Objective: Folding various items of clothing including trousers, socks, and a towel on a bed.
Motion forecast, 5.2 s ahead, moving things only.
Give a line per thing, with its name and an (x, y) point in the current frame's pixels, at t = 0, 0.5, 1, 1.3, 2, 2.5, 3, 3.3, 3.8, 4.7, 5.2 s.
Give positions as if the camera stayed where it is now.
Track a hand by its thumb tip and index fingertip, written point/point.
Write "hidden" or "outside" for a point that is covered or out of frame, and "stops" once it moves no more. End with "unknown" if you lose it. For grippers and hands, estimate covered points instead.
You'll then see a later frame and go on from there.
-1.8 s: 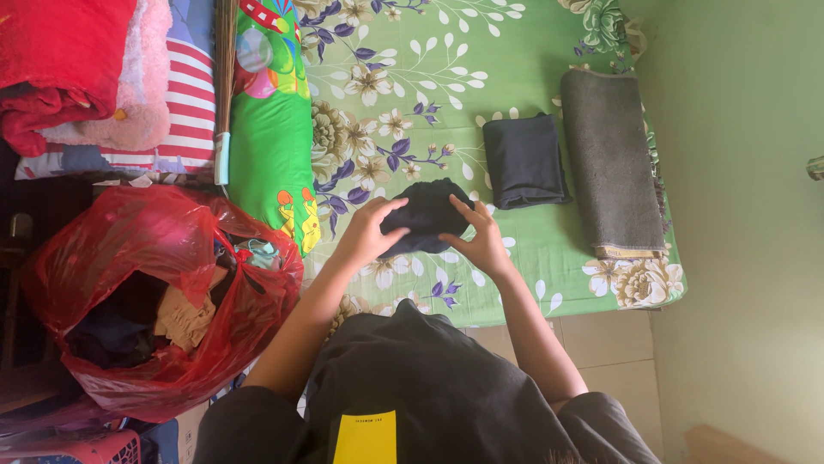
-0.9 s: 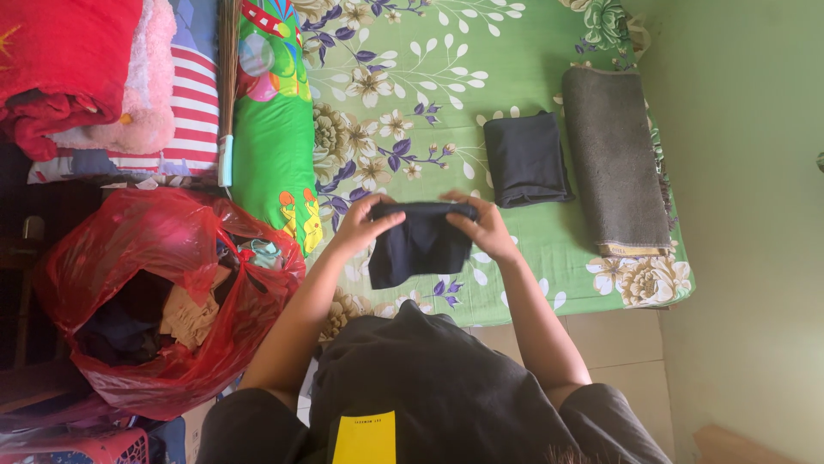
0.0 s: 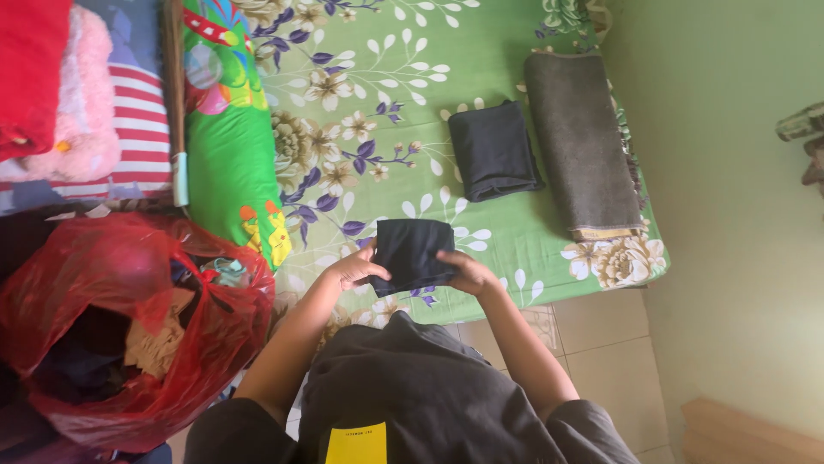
small navy shorts: (413, 254) (470, 231) (485, 250) (483, 281) stops
small beige shorts: (157, 340) (157, 340) (157, 340) (157, 340) (157, 340) (111, 389) (30, 409) (45, 394) (182, 360) (359, 281) (331, 284)
left hand: (389, 275)/(394, 235) (373, 266)/(371, 258) (345, 296)/(346, 291) (342, 298)/(336, 288) (235, 335)/(188, 326) (226, 393)/(205, 381) (107, 405)/(32, 418) (153, 331)/(153, 313) (259, 266)/(283, 247) (328, 243)/(351, 230) (293, 239)/(324, 225)
right hand: (440, 253)/(429, 250) (473, 243)/(469, 239) (479, 273)/(475, 271) (445, 266)/(451, 263) (223, 323)/(201, 295) (192, 350)/(161, 344) (157, 337)/(152, 333) (188, 312)/(183, 297) (281, 308)/(300, 257) (403, 262)/(398, 260) (451, 267)/(447, 270)

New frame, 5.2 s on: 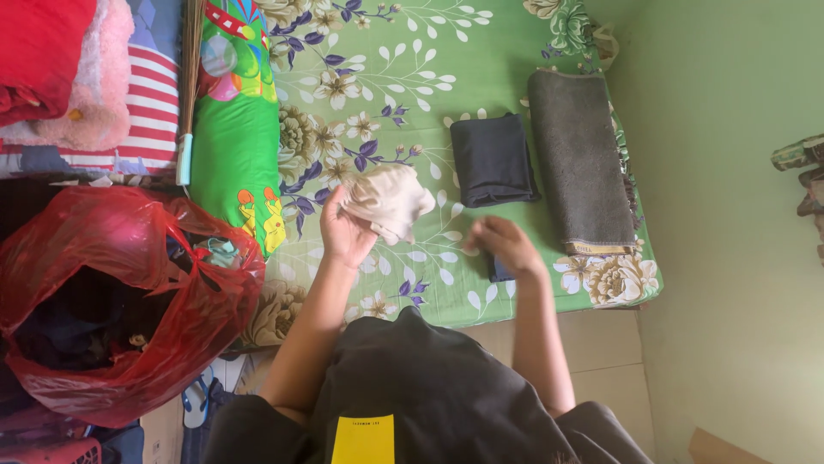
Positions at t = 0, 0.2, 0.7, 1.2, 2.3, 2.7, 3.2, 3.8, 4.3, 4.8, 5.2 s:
small beige shorts: (388, 201) (378, 201) (418, 238) (424, 236) (413, 230) (399, 158) (393, 247) (386, 228) (382, 180) (385, 199) (416, 192)
left hand: (339, 185)/(366, 178) (337, 181)/(375, 177) (416, 221)/(421, 198) (382, 211)/(371, 203) (385, 218)/(363, 210) (372, 192)/(370, 186) (373, 220)/(367, 216) (369, 182)/(363, 174) (391, 172)/(377, 178) (391, 192)/(357, 142) (379, 191)/(382, 188)
right hand: (477, 228)/(472, 232) (519, 288)/(517, 288) (426, 223)/(425, 217) (470, 208)/(471, 199) (443, 222)/(441, 212) (447, 199)/(444, 190) (433, 212)/(430, 196) (455, 173)/(452, 166) (398, 173)/(398, 157) (411, 180)/(412, 151) (451, 173)/(461, 154)

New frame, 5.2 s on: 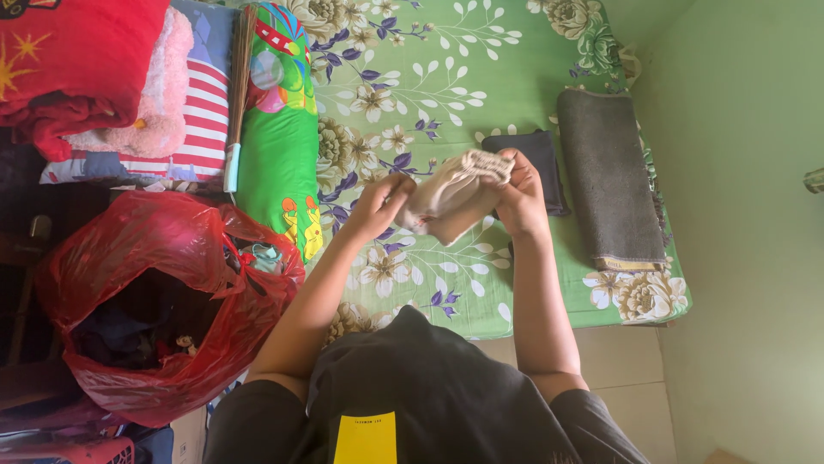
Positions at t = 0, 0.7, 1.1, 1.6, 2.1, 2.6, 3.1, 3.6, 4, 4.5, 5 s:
small beige shorts: (455, 195) (454, 206) (443, 222) (450, 221) (447, 209) (478, 218) (494, 265) (487, 275) (481, 290) stops
left hand: (413, 195)/(415, 192) (439, 213)/(432, 219) (415, 204)/(412, 215) (423, 201)/(424, 197) (423, 232)/(421, 188) (442, 226)/(437, 201) (465, 266)/(468, 265) (454, 274)/(430, 263) (429, 304)/(415, 300) (345, 261)/(309, 244) (222, 330)/(171, 340)
right hand: (487, 177)/(496, 159) (506, 172)/(471, 168) (464, 211)/(457, 209) (490, 198)/(472, 194) (464, 233)/(469, 194) (480, 245)/(495, 221) (476, 290)/(470, 283) (462, 301)/(459, 294) (482, 334)/(495, 339) (367, 251)/(376, 216) (214, 335)/(183, 329)

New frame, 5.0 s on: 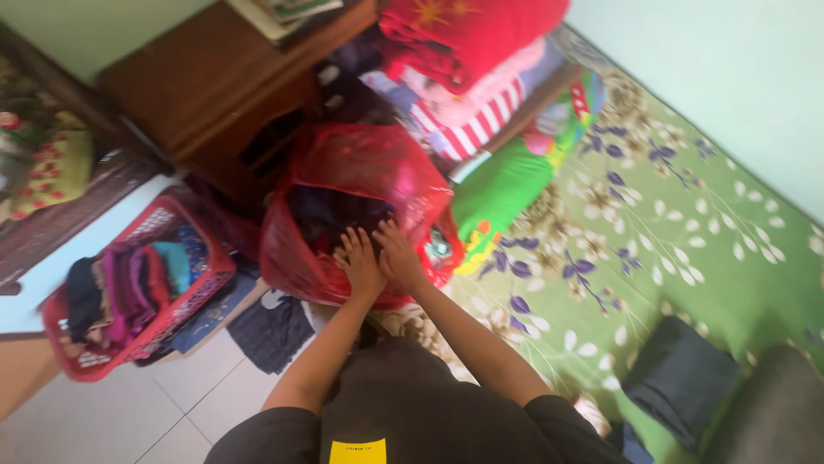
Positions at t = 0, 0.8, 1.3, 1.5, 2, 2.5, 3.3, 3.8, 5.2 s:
black underwear: hidden (364, 198) (540, 241) (563, 284) (593, 333) (581, 405) (585, 382) (556, 324) (516, 317)
left hand: (383, 251)/(355, 227) (372, 219)/(355, 183) (486, 205)/(493, 197) (514, 220)/(516, 222) (569, 339)/(597, 316) (544, 363)/(564, 360) (526, 309)/(520, 312) (482, 303)/(486, 299) (483, 337)/(500, 318)
right hand: (383, 252)/(376, 230) (382, 208)/(384, 203) (614, 270)/(626, 260) (654, 326)/(665, 319) (562, 343)/(578, 325) (557, 385)/(568, 370) (624, 417)/(620, 409) (565, 381)/(563, 364) (506, 350)/(519, 325)

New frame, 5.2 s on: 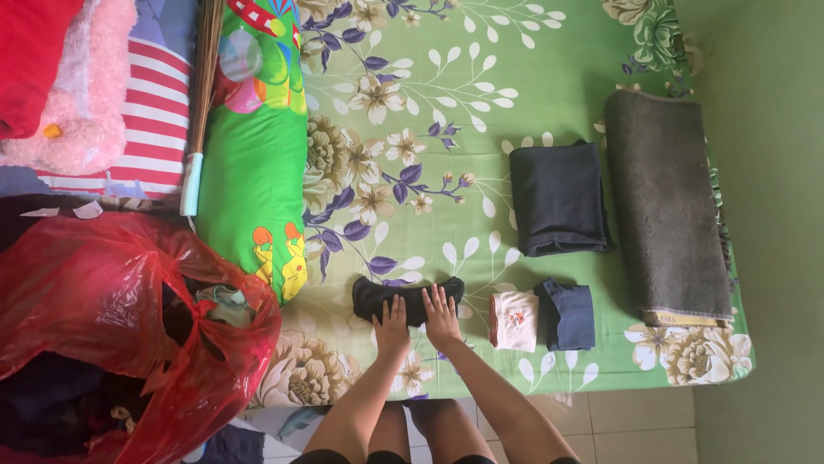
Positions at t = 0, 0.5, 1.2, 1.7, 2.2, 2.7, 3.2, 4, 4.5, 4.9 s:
black underwear: (407, 298) (438, 269) (479, 252) (480, 234) stops
blue towel with yellow stripes: (0, 441) (0, 441) (0, 441) (0, 441) (0, 441) (0, 441) (0, 441) (16, 379) outside outside
left hand: (405, 323)/(404, 294) (419, 265)/(426, 254) (431, 289)/(431, 291) (384, 347)/(382, 342) (340, 303)/(293, 284) (185, 413)/(150, 402) (118, 439)/(112, 430) (73, 343)/(71, 348) outside outside
right hand: (432, 319)/(424, 286) (422, 283)/(425, 256) (480, 256)/(478, 250) (495, 268)/(497, 270) (345, 278)/(348, 244) (137, 413)/(108, 408) (103, 350)/(101, 348) (198, 363)/(194, 343) (40, 428)/(36, 395) (111, 312)/(104, 288)

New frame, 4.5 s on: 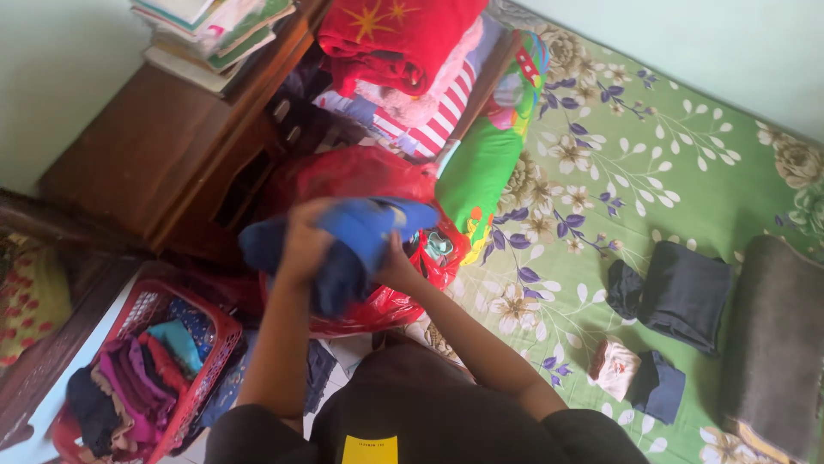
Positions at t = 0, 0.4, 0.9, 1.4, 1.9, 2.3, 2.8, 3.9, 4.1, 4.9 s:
blue towel with yellow stripes: (345, 245) (450, 243) (510, 227) (557, 271) (608, 293) (618, 252) (596, 239) (570, 261) (559, 270) (544, 272)
left hand: (334, 235)/(339, 208) (485, 323)/(487, 292) (444, 132)/(444, 138) (457, 187)/(460, 182) (543, 235)/(547, 219) (490, 140)/(499, 123) (450, 141)/(457, 128) (450, 296)/(475, 276) (478, 287)/(491, 275) (399, 168)/(408, 168)
right hand: (365, 265)/(363, 246) (445, 217)/(443, 203) (616, 221)/(633, 220) (728, 296)/(727, 289) (739, 291)/(766, 261) outside outside (655, 380)/(655, 349) (609, 355)/(605, 359) (753, 362)/(769, 357)

